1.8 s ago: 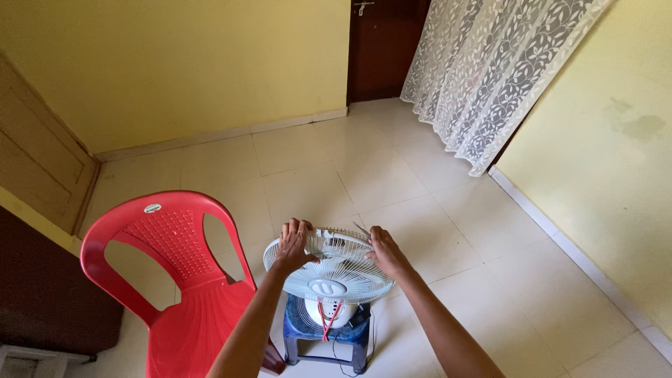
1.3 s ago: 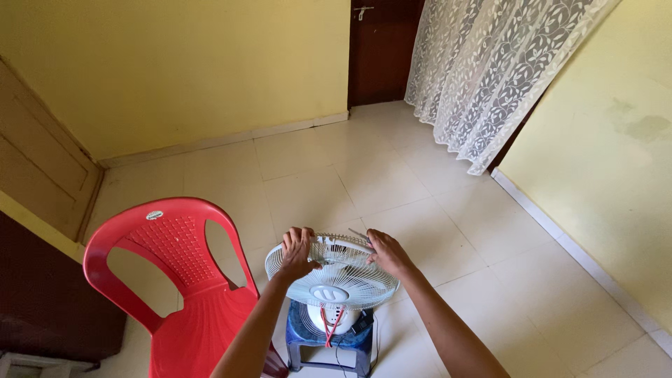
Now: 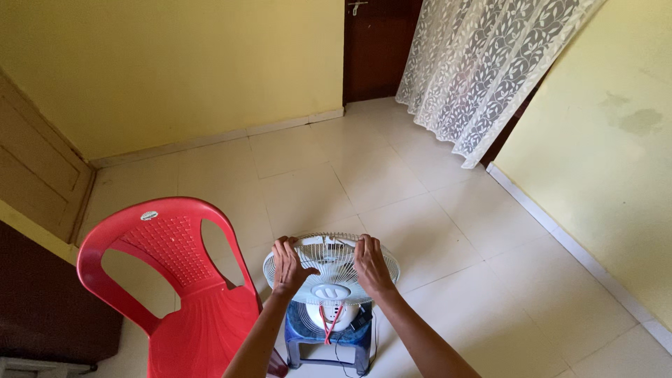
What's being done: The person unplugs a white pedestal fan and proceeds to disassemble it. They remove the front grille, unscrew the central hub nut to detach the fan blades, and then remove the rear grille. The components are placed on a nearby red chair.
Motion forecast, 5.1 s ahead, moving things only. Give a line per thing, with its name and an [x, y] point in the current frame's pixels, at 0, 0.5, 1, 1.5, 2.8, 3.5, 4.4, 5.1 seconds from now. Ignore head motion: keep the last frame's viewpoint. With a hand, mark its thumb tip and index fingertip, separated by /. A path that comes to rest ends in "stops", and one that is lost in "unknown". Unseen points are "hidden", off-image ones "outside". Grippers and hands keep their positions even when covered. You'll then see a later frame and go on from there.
small screwdriver: hidden hidden [399, 255] [411, 274] [401, 281] [408, 274] [402, 272] hidden
left hand: [319, 273]/[294, 239] [319, 268]/[291, 234] [317, 274]/[286, 238] [308, 276]/[273, 243] [302, 283]/[264, 255] [296, 280]/[271, 254] [325, 267]/[308, 237] [322, 269]/[306, 235]
right hand: [361, 260]/[361, 242] [350, 267]/[359, 250] [374, 280]/[397, 256] [381, 288]/[403, 269] [376, 289]/[402, 272] [382, 288]/[404, 274] [381, 283]/[405, 265] [348, 251]/[336, 232]

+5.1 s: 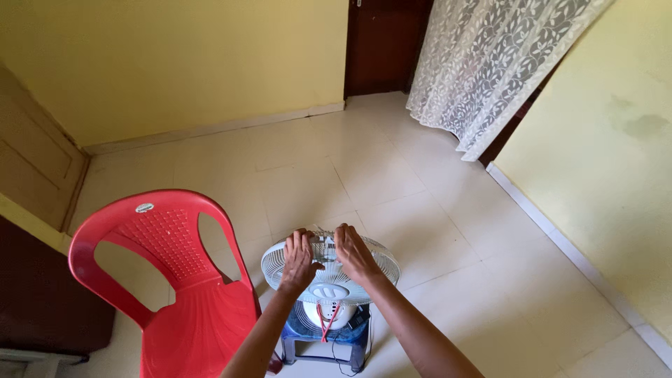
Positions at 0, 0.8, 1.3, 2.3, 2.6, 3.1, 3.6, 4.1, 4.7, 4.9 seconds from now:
small screwdriver: hidden hidden [381, 245] [408, 262] [415, 276] [415, 276] [351, 241] [384, 246] [413, 277] [408, 275]
left hand: [324, 267]/[309, 232] [326, 270]/[308, 234] [324, 269]/[312, 234] [326, 272]/[313, 232] [306, 272]/[268, 244] [273, 243]/[263, 245] [328, 274]/[306, 234] [271, 252]/[264, 239] [253, 252]/[268, 259] [251, 256]/[266, 255]
right hand: [351, 250]/[340, 230] [347, 263]/[354, 250] [372, 275]/[386, 242] [387, 287]/[401, 264] [389, 288]/[408, 271] [387, 288]/[407, 272] [358, 244]/[361, 246] [368, 263]/[383, 237] [385, 292]/[399, 272] [385, 296]/[397, 272]

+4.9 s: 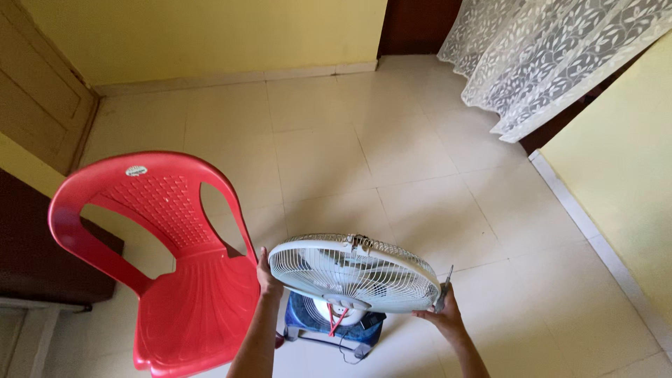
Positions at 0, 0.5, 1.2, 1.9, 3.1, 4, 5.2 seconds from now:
white front fan grille: [352, 282] [358, 275] [362, 261] [360, 273] [363, 277] [361, 313] outside
small screwdriver: [444, 291] [442, 293] [430, 296] [429, 301] [451, 275] [473, 302] outside
left hand: [260, 245]/[278, 244] [269, 258]/[284, 247] [262, 271]/[276, 252] [256, 278]/[277, 270] [266, 295]/[273, 286] [239, 304]/[251, 309] outside
right hand: [413, 311]/[430, 284] [410, 305]/[428, 278] [408, 297]/[428, 277] [409, 305]/[423, 282] [417, 285]/[444, 270] [427, 323]/[462, 290] outside

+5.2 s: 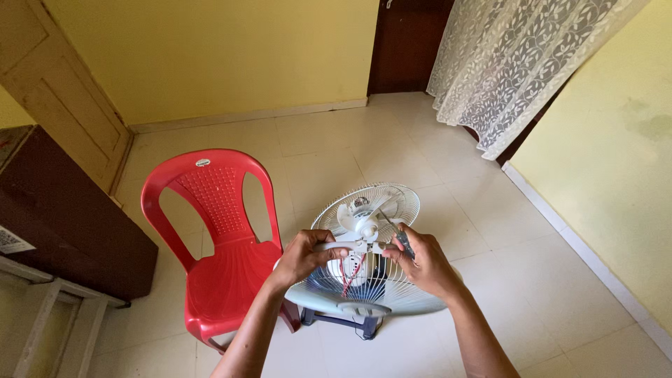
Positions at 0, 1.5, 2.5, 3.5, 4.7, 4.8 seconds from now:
white front fan grille: [363, 288] [290, 260] [240, 295] [242, 275] [239, 283] [239, 283]
small screwdriver: [399, 235] [397, 226] [297, 288] [325, 299] [355, 273] [340, 274]
left hand: [346, 253]/[334, 259] [204, 316]/[213, 323] [192, 338]/[197, 332] [232, 304]/[237, 310] [357, 274]/[359, 274] [345, 270]/[352, 273]
right hand: [389, 250]/[391, 223] [386, 234]/[387, 232] [286, 295]/[292, 293] [318, 292]/[321, 294] [356, 274]/[355, 274] [347, 279]/[349, 272]

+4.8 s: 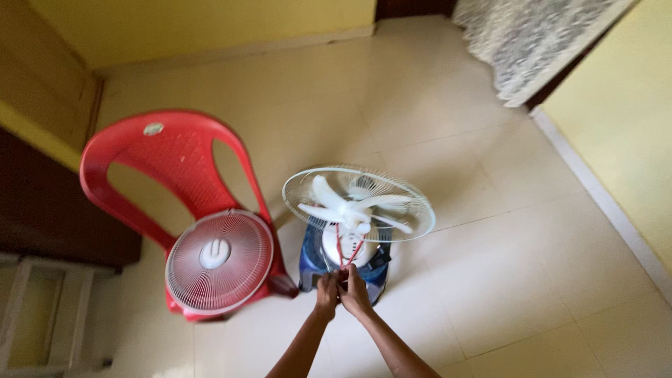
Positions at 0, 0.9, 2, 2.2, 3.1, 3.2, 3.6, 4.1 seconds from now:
small screwdriver: [330, 271] [278, 273] hidden hidden hidden hidden hidden hidden
left hand: [336, 267]/[345, 268] [311, 279]/[294, 269] [294, 196]/[305, 179] [293, 200]/[301, 186] [329, 300]/[327, 260] [330, 298]/[326, 259] [336, 225]/[308, 185] [339, 216]/[327, 184]
right hand: [337, 277]/[341, 268] [299, 262]/[305, 264] [357, 248]/[361, 245] [360, 260]/[364, 257] [352, 282]/[364, 262] [351, 275]/[362, 259] [356, 259]/[360, 253] [359, 230]/[351, 234]

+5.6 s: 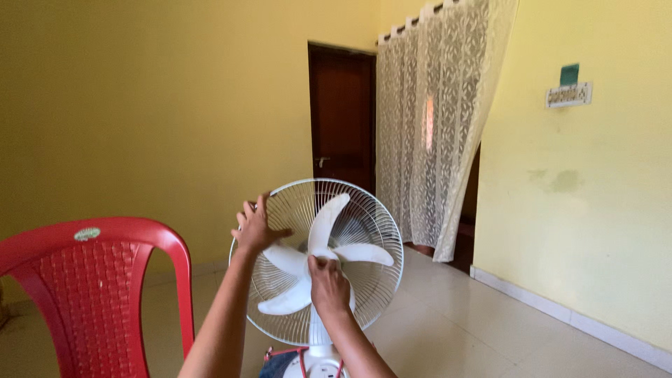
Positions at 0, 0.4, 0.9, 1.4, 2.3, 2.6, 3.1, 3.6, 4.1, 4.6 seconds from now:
white pedestal fan: [320, 273] [318, 251] [315, 248] [314, 256] stops
white hub nut: [323, 261] [321, 243] stops
left hand: [292, 231]/[266, 187] [282, 216]/[243, 190] [269, 247]/[261, 243] [262, 250]/[255, 241] [305, 255]/[296, 247] [302, 256]/[293, 241] stops
right hand: [318, 264]/[315, 253] [319, 254]/[319, 250] [313, 251]/[325, 251] [312, 252]/[322, 257] [317, 248]/[324, 251] [316, 252]/[323, 253] [313, 258]/[306, 254] [313, 248]/[324, 249] [313, 251]/[320, 253] [320, 252]/[326, 252]

